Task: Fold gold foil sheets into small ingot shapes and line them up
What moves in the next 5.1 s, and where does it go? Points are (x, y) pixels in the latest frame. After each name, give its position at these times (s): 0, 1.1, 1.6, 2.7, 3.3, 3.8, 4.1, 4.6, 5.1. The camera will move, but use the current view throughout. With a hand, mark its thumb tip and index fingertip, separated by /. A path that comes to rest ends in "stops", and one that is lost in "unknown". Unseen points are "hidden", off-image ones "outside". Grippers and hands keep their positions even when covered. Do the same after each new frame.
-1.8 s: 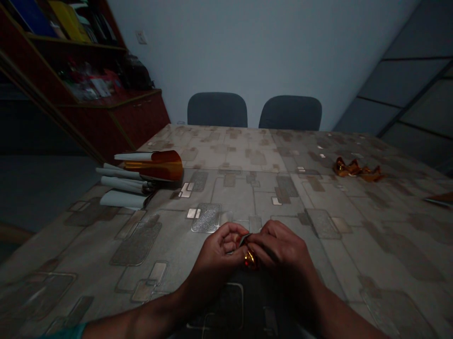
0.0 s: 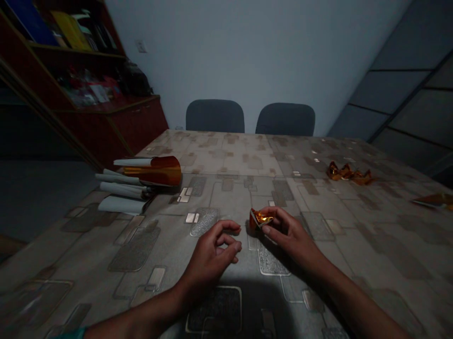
folded gold foil ingot: (260, 221) (325, 178) (332, 178) (329, 169) stops
left hand: (243, 241)/(240, 231) (238, 243)/(242, 234) (241, 243)/(245, 239) (240, 239)/(244, 240) (176, 187)/(187, 180) (156, 182)/(164, 189) (160, 183)/(159, 189) (146, 176)/(143, 179) unknown
right hand: (261, 227)/(259, 219) (319, 181)/(324, 180) (330, 180)/(334, 178) (323, 167)/(328, 171) (290, 196)/(298, 207) (272, 214)/(281, 224) (271, 213)/(279, 223) stops

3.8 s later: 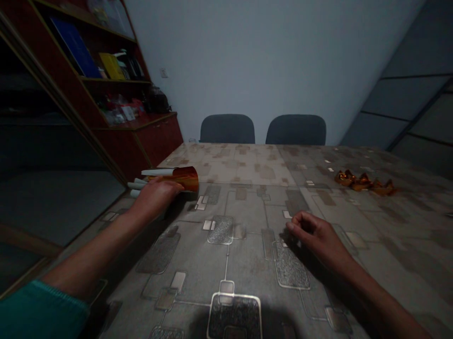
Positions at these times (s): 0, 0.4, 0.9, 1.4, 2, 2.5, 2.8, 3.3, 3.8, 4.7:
gold foil sheet with white back: (180, 178) (180, 181) (174, 181) (174, 180) (175, 178) (200, 165) (260, 244) (274, 243) (263, 260) (265, 270)
left hand: (177, 191)/(183, 197) (180, 192)/(179, 197) (169, 184)/(166, 187) unknown
right hand: (288, 223)/(297, 234) (286, 222)/(295, 232) (285, 222)/(294, 234) (284, 225)/(294, 235) (284, 226)/(294, 236) (286, 224)/(284, 228) (282, 240)/(266, 220) (284, 222)/(274, 223) (280, 279)/(257, 275) (301, 279)/(281, 280)

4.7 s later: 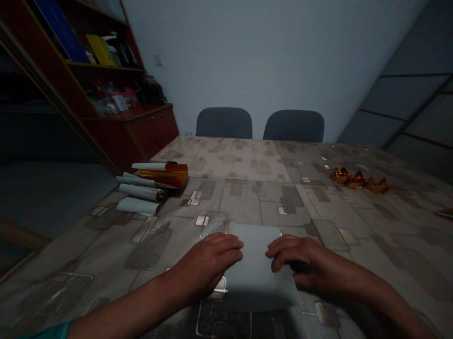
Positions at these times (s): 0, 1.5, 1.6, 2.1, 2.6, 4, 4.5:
gold foil sheet with white back: (258, 266) (253, 245) stops
left hand: (230, 259)/(244, 259) (231, 265)/(231, 270) (234, 271)/(231, 270) (228, 250)/(234, 227) (227, 245)/(236, 227) (257, 321)/(268, 258) (255, 320)/(267, 258)
right hand: (293, 275)/(274, 277) (283, 257)/(278, 267) (283, 259)/(281, 270) (280, 247)/(271, 240) stops

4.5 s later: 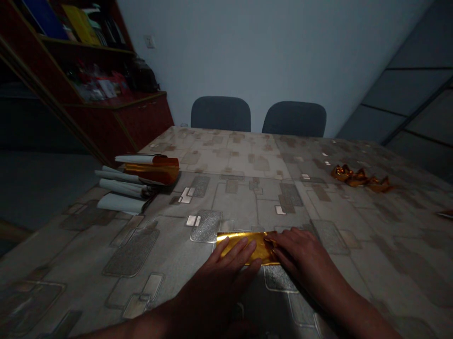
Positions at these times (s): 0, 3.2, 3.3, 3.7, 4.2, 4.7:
left hand: (247, 330)/(263, 263) (212, 291)/(240, 262) (215, 274)/(238, 259) (230, 250)/(232, 229) (237, 251)/(237, 253) (236, 248)/(233, 252)

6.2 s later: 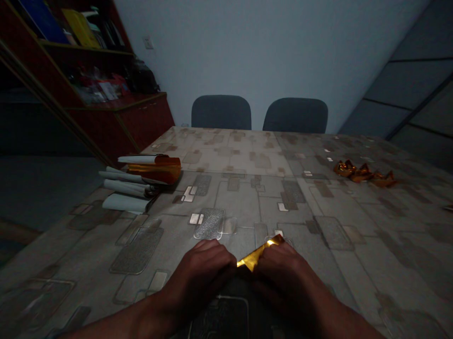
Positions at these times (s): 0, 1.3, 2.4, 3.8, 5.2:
left hand: (234, 266)/(231, 276) (235, 259)/(229, 268) (236, 254)/(227, 254) (229, 294)/(252, 280) unknown
right hand: (261, 280)/(260, 288) (257, 268)/(260, 279) (259, 268)/(261, 283) (256, 266)/(247, 255) (273, 247)/(266, 241)

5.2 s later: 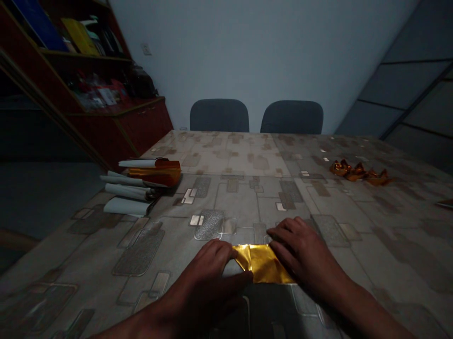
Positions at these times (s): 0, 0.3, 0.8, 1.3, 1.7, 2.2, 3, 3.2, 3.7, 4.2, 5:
gold foil sheet with white back: (259, 263) (264, 266) (264, 262) (247, 264) (244, 271) (249, 278) (239, 262) (241, 261) (239, 262) (241, 268) (241, 258)
right hand: (272, 245)/(265, 240) (279, 265)/(275, 246) (271, 263)/(273, 271) (260, 268)/(252, 265) (252, 271)/(256, 281) (254, 270)/(258, 281) (249, 277)/(249, 282) (250, 273)/(253, 280) (247, 274)/(251, 280) (253, 288)/(259, 290) (249, 269)/(256, 280)

